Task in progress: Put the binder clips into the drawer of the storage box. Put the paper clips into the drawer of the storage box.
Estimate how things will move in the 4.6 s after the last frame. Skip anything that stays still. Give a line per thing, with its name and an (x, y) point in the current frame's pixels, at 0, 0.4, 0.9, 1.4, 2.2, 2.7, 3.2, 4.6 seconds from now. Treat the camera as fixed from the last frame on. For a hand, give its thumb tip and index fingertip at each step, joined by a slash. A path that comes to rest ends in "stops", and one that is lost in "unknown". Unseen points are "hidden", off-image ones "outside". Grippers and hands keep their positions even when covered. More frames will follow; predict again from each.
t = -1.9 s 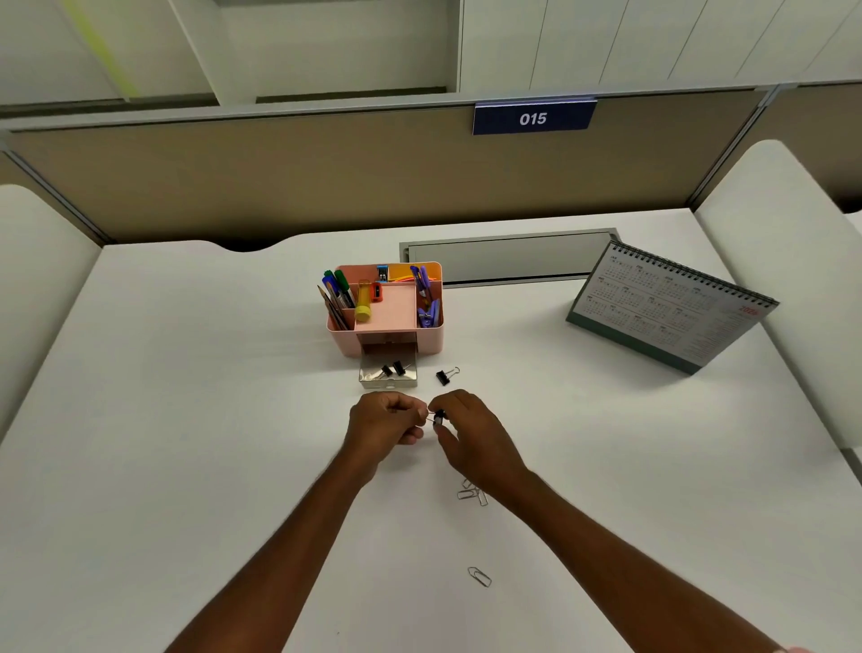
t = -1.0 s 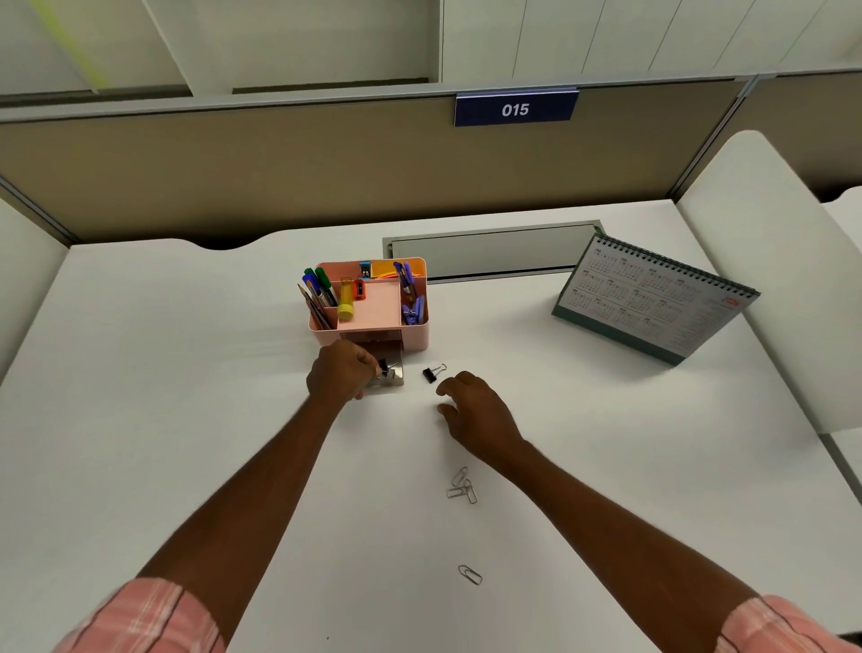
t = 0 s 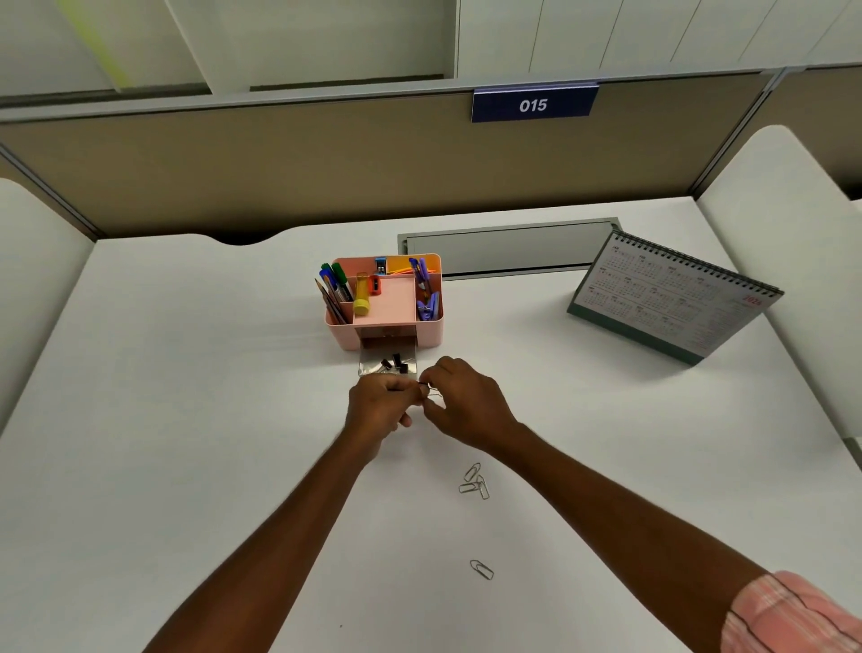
black binder clip: (426, 389) (387, 359) (387, 364) (384, 366) hidden hidden hidden hidden
clear lower drawer: (388, 365) (388, 365) (388, 365) (388, 366) (389, 341) (389, 341) (389, 341) hidden
left hand: (425, 385)/(420, 387) (374, 345)/(371, 354) (374, 356)/(371, 355) (398, 397)/(396, 381) (406, 374)/(395, 352) (406, 364)/(388, 345) (402, 346)/(400, 338) (402, 376)/(406, 381)
right hand: (425, 399)/(426, 382) (441, 407)/(441, 381) (460, 420)/(469, 402) (462, 422)/(469, 403) (462, 422)/(468, 403) (462, 423)/(468, 405) (462, 423)/(466, 407) (463, 438)/(466, 414)

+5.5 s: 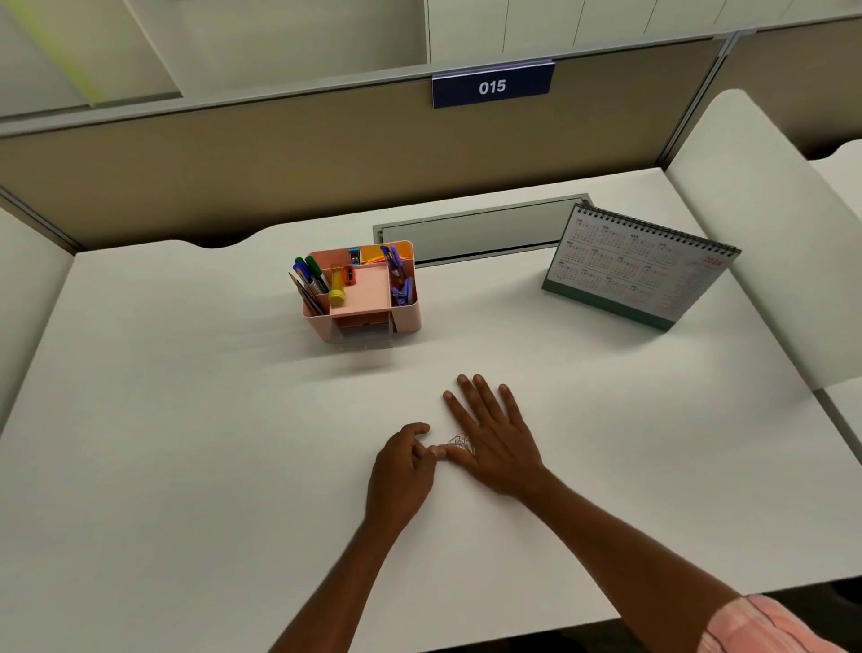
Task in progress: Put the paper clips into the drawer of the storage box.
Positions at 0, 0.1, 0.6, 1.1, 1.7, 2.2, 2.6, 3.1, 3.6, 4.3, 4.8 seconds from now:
silver paper clip: (454, 467) (453, 460) (446, 425) (446, 416) (444, 413) (425, 411) (440, 420) (433, 396) (364, 331) (365, 341) (360, 338)
silver paper clip: (453, 443) (453, 443) (453, 443) (453, 443) (453, 443) (455, 428) (453, 421) (451, 416) hidden hidden hidden
silver paper clip: (452, 440) (451, 436) (450, 417) (436, 413) stops
left hand: (428, 447)/(428, 428) (435, 445)/(430, 426) (450, 435)/(440, 422) (445, 418)/(441, 393) (443, 414)/(438, 402) (429, 414)/(430, 402) (443, 418)/(449, 408) (418, 400)/(423, 401) (352, 333)/(349, 332) (372, 336)/(368, 332) (437, 414)/(440, 409)
right hand: (443, 448)/(455, 391) (448, 448)/(463, 390) (468, 419)/(485, 372) (489, 449)/(500, 407) (479, 440)/(492, 420) (489, 450)/(476, 449) (486, 439)/(475, 447) (473, 416)/(477, 418) (478, 457)/(460, 442) (484, 455)/(461, 440) (468, 430)/(459, 424)

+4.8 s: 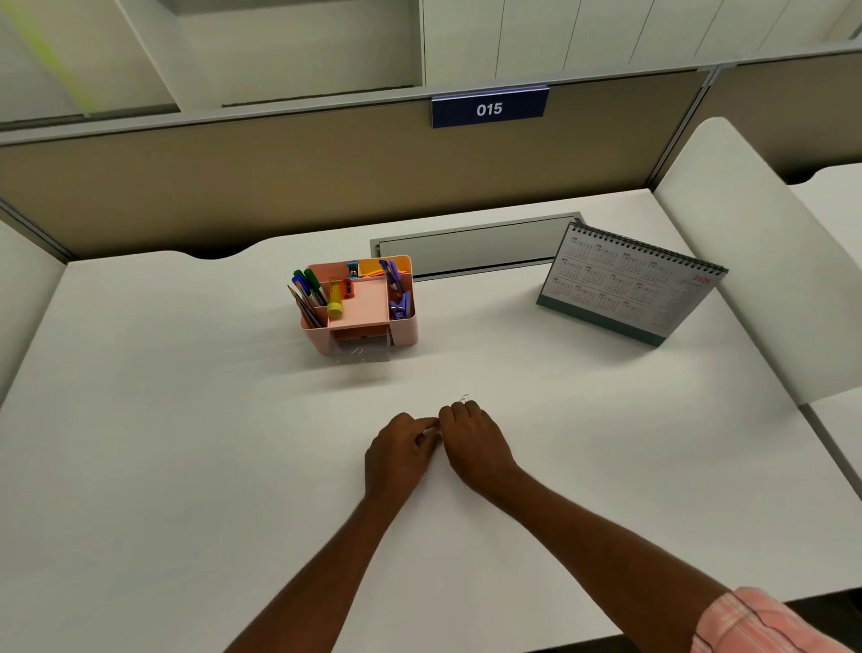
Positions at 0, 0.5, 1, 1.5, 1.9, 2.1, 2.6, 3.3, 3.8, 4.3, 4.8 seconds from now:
silver paper clip: hidden (449, 420) (356, 344) (357, 349) (357, 351) hidden hidden hidden hidden hidden hidden
silver paper clip: (463, 400) (463, 400) (459, 403) hidden hidden hidden hidden (369, 342) (357, 342) (357, 349) (358, 354)
left hand: (435, 427)/(437, 422) (436, 419)/(436, 418) (347, 346)/(341, 344) (338, 343)/(331, 346) (335, 339)/(326, 342) (383, 361)/(385, 360) (447, 407)/(446, 419) (359, 353)/(354, 353) (350, 350)/(317, 346) (346, 347)/(337, 353) (362, 364)/(343, 346)
right hand: (465, 444)/(456, 437) (471, 433)/(462, 415) (478, 409)/(464, 395) (495, 414)/(486, 417) (492, 410)/(485, 417) (495, 422)/(488, 424) (482, 416)/(479, 418) (429, 438)/(445, 419) (472, 453)/(455, 447) (477, 452)/(454, 448) (468, 437)/(448, 430)

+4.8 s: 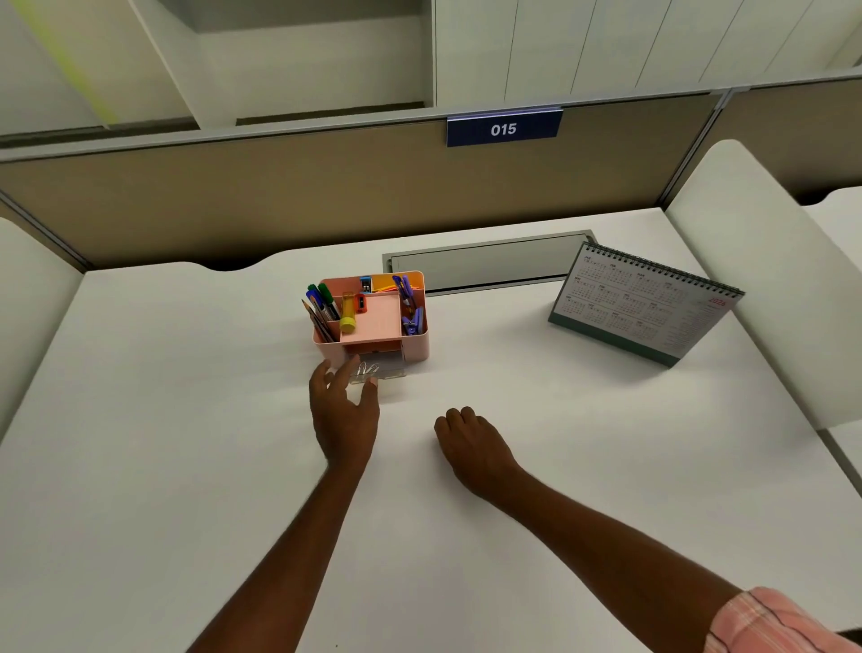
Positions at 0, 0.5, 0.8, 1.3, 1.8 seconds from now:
silver paper clip: hidden (439, 428) (438, 430) (371, 353) (374, 366)
left hand: (374, 380)/(356, 361) (435, 428)/(437, 425) (434, 425)/(435, 429) (359, 352)/(345, 353) (360, 354)/(361, 366)
right hand: (479, 456)/(459, 448) (447, 429)/(447, 423) (445, 422)/(447, 414) (469, 450)/(464, 451) (468, 447)/(464, 450)

